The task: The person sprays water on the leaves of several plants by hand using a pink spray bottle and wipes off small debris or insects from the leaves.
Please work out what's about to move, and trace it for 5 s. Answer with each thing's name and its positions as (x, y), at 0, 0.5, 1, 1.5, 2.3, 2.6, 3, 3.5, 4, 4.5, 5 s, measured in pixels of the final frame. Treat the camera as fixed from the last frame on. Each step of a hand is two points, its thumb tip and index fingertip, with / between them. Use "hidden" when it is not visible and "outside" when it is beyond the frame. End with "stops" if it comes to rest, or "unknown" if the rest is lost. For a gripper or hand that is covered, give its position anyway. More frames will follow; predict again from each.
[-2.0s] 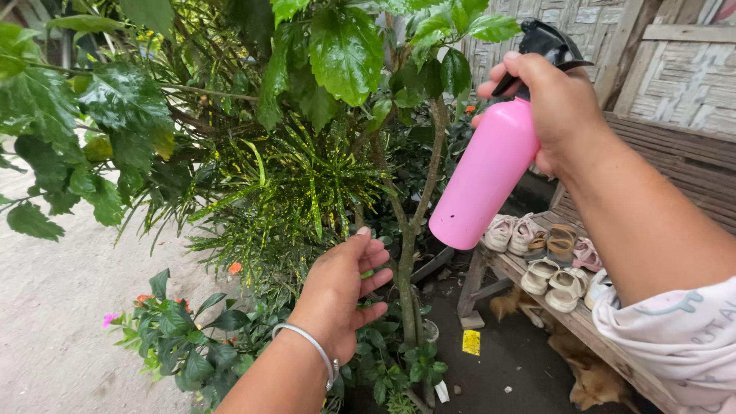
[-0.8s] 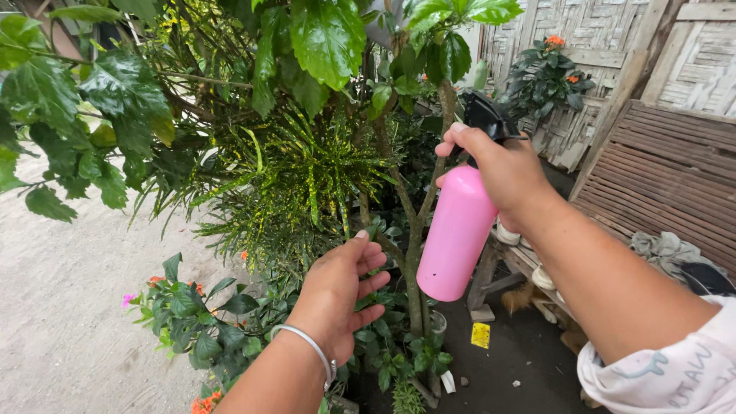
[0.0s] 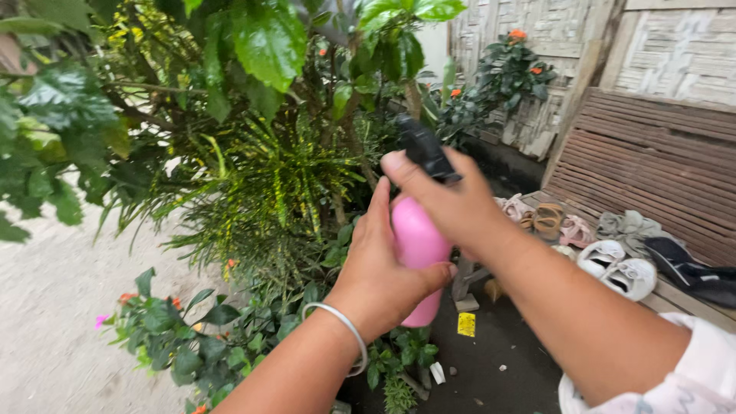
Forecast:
pink spray bottle: (421, 230) (398, 239) (393, 239) (378, 253) (383, 221) (380, 222) (388, 217) (433, 202) (417, 192) (420, 202) (413, 175)
left hand: (449, 270)/(377, 178) (417, 226)/(386, 183) (379, 167)/(362, 163) (365, 176)/(365, 195) (357, 134)/(362, 154) (358, 142)/(361, 156) (365, 134)/(369, 145) (365, 98)/(392, 130) (341, 96)/(367, 122) (419, 92)/(412, 122) (406, 53)/(401, 90)
right hand: (396, 164)/(395, 169) (427, 296)/(404, 240) (409, 318)/(418, 241) (471, 316)/(476, 272) (481, 325)/(478, 299) (483, 328)/(479, 302) (483, 327)/(479, 305) (506, 269)/(507, 224) (506, 264)/(514, 215) (495, 286)/(501, 254) (498, 290)/(499, 265)

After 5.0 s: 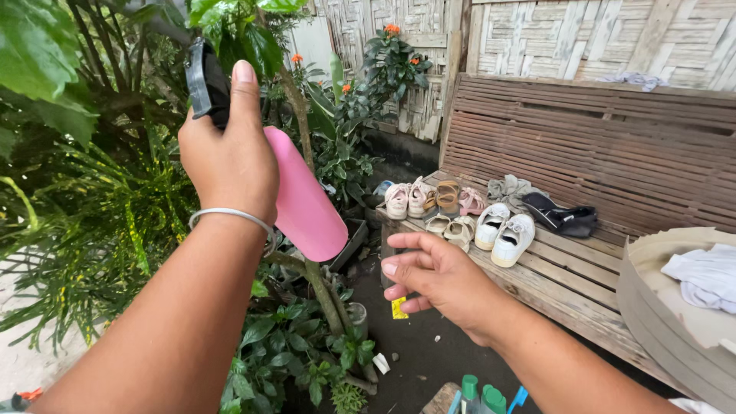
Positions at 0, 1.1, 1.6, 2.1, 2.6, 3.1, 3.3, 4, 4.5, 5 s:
pink spray bottle: (287, 182) (248, 167) (251, 181) (252, 243) (253, 297) (313, 345) (309, 368) (323, 346) (310, 352) (289, 357)
left hand: (244, 68)/(253, 104) (175, 52)/(200, 86) (183, 75)/(211, 108) (186, 154)/(202, 174) (197, 210)/(211, 229) (302, 251)/(286, 254) (321, 275)/(297, 268) (180, 271)/(191, 271) (165, 284)/(197, 289) (151, 304)/(176, 304)
right hand: (391, 264)/(391, 244) (392, 266)/(388, 252) (391, 269)/(386, 256) (381, 282)/(378, 270) (347, 298)/(345, 281) (276, 318)/(268, 248) (277, 330)/(264, 287) (269, 294)/(281, 290) (259, 265)/(275, 290) (247, 258)/(265, 284)

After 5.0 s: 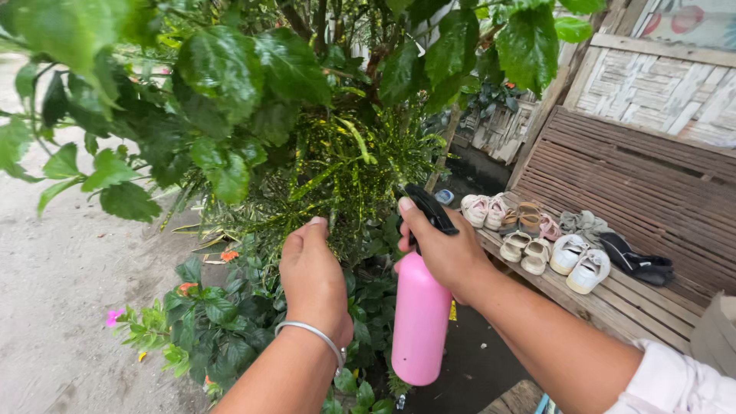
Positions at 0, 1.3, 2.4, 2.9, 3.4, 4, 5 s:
pink spray bottle: (422, 301) (420, 331) (385, 316) (357, 303) (348, 304) (324, 273) (340, 329)
left hand: (316, 221)/(327, 228) (377, 264)/(376, 247) (412, 234)/(390, 221) (367, 200)/(353, 229) (336, 201)/(339, 232) (284, 189)/(298, 200) (342, 229)/(336, 256)
right hand: (404, 205)/(406, 232) (405, 221)/(406, 248) (423, 263)/(423, 235) (459, 304)/(459, 281) (457, 314)/(450, 299) (457, 316)/(444, 305) (478, 335)/(465, 326)

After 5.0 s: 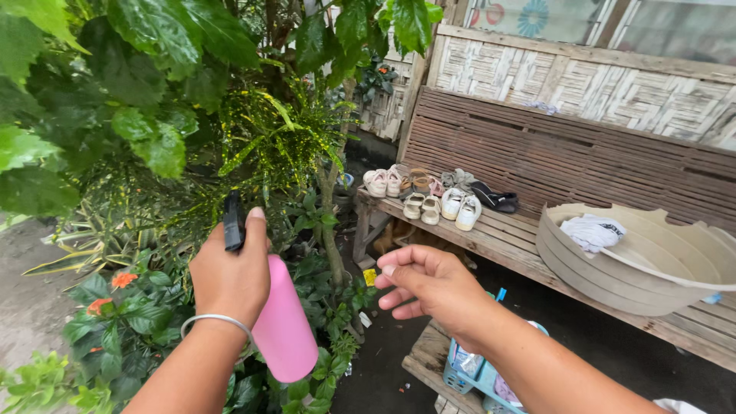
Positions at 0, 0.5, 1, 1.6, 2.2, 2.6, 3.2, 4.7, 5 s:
pink spray bottle: (276, 305) (274, 319) (268, 343) (348, 312) (346, 207) (343, 204) (361, 211) (398, 130) (398, 123)
left hand: (257, 211)/(255, 242) (257, 221)/(247, 254) (255, 241)/(256, 274) (386, 217)/(355, 220) (319, 170)/(325, 176) (306, 178)/(314, 186) (309, 168)/(320, 190) (316, 174)/(336, 187) (322, 176)/(341, 193)
right hand: (393, 267)/(382, 266) (388, 276)/(380, 275) (364, 282)/(356, 281) (325, 259)/(318, 226) (321, 146)/(324, 127) (322, 138)/(322, 127) (333, 155)/(333, 148) (394, 38)/(394, 42) (395, 41)/(394, 45)

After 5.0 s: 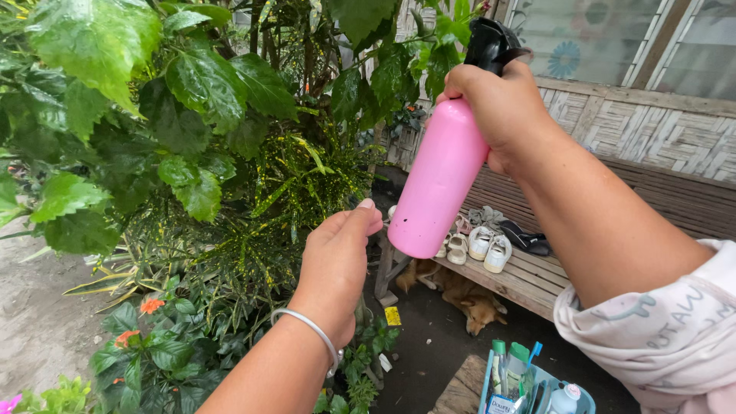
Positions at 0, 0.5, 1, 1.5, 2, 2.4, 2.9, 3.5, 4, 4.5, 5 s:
pink spray bottle: (446, 161) (445, 208) (381, 209) (376, 188) (372, 194) (374, 201) (375, 291) (346, 322) (322, 346) (316, 341) (317, 326)
left hand: (367, 207)/(383, 223) (380, 221)/(390, 226) (346, 227)/(354, 225) (308, 239)/(315, 238) (306, 249)/(313, 245) (315, 252)/(322, 249) (339, 258)/(333, 249) (376, 290)/(309, 231) (311, 262)/(306, 278) (286, 252)/(293, 271) (292, 230)/(303, 261)
right hand: (452, 84)/(450, 87) (445, 138)/(445, 124) (359, 144)/(361, 140) (364, 121)/(369, 119) (360, 132)/(365, 134) (360, 140)/(370, 135) (343, 228)/(339, 220) (299, 276)/(308, 246) (336, 298)/(340, 273) (352, 304)/(352, 285) (363, 300)/(362, 284)

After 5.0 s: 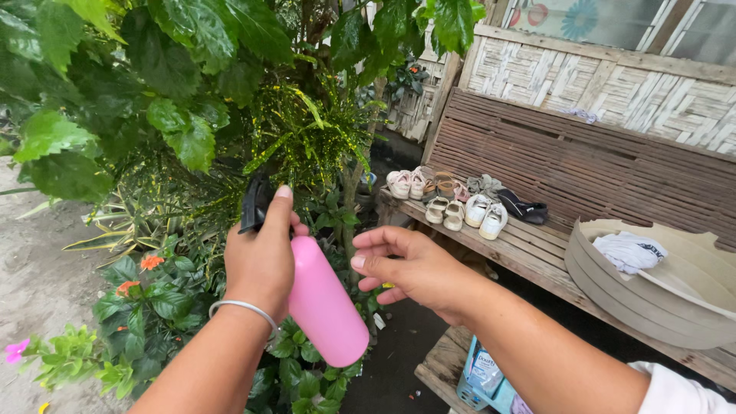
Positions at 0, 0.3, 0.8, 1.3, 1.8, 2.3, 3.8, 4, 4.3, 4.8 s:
pink spray bottle: (313, 286) (312, 293) (304, 316) (311, 286) (313, 275) (307, 266) (332, 289) (339, 294) (345, 290) (325, 212)
left hand: (284, 193)/(297, 225) (297, 200)/(299, 228) (299, 224)/(293, 253) (311, 192)/(302, 225) (291, 185)/(296, 210) (262, 176)/(282, 207) (336, 202)/(326, 218) (365, 213)/(339, 213) (381, 211)/(350, 206) (358, 232)/(283, 162)
right hand: (358, 260)/(356, 247) (364, 260)/(361, 247) (363, 267)/(359, 256) (361, 268)/(356, 258) (368, 270)/(364, 260) (362, 273)/(357, 263) (318, 297)/(321, 237) (317, 286)/(320, 239) (325, 259)/(323, 240) (292, 173)/(289, 158)

